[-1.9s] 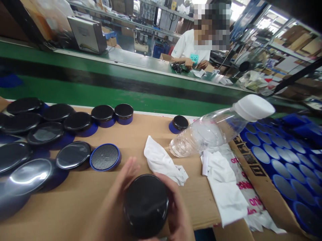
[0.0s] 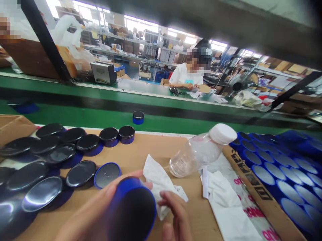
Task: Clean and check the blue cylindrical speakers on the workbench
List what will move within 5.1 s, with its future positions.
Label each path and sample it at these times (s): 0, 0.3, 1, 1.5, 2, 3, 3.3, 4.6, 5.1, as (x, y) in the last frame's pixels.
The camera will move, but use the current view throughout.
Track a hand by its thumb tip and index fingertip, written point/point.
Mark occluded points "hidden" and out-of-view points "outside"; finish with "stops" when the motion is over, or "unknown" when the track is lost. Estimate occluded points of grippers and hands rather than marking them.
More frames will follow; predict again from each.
blue cylindrical speaker with black cap: (132, 210) (132, 212) (124, 208) (127, 207) (123, 207) (127, 210) (129, 213) (126, 210) (127, 215)

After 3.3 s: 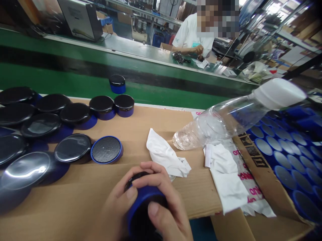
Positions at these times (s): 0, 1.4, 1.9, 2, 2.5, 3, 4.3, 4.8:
blue cylindrical speaker with black cap: (145, 206) (138, 198) (140, 200) (141, 200) (142, 199) (144, 201) (151, 210) (151, 214)
left hand: (138, 184)/(149, 175) (132, 166)/(147, 168) (129, 168)/(148, 164) unknown
right hand: (141, 205)/(135, 186) (138, 218)/(151, 164) (118, 235)/(154, 166) (128, 209)/(151, 163) (165, 190)/(153, 172) (130, 238)/(153, 172) (148, 230)/(151, 176) (148, 222)/(147, 186)

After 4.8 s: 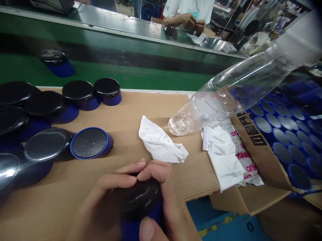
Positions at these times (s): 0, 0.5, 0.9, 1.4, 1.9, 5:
blue cylindrical speaker with black cap: (142, 210) (138, 210) (138, 206) (136, 208) outside (114, 214)
right hand: (141, 216)/(135, 180) (147, 202)/(137, 175) (140, 206)/(137, 175) (145, 201)/(136, 177) outside/(136, 207) (103, 219)/(109, 196)

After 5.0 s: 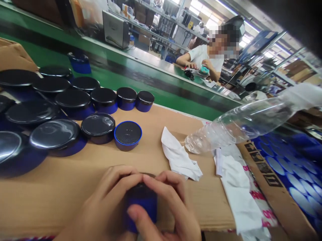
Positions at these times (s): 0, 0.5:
left hand: (128, 207)/(145, 181) (128, 192)/(137, 162)
right hand: (133, 202)/(144, 179) (137, 207)/(149, 173)

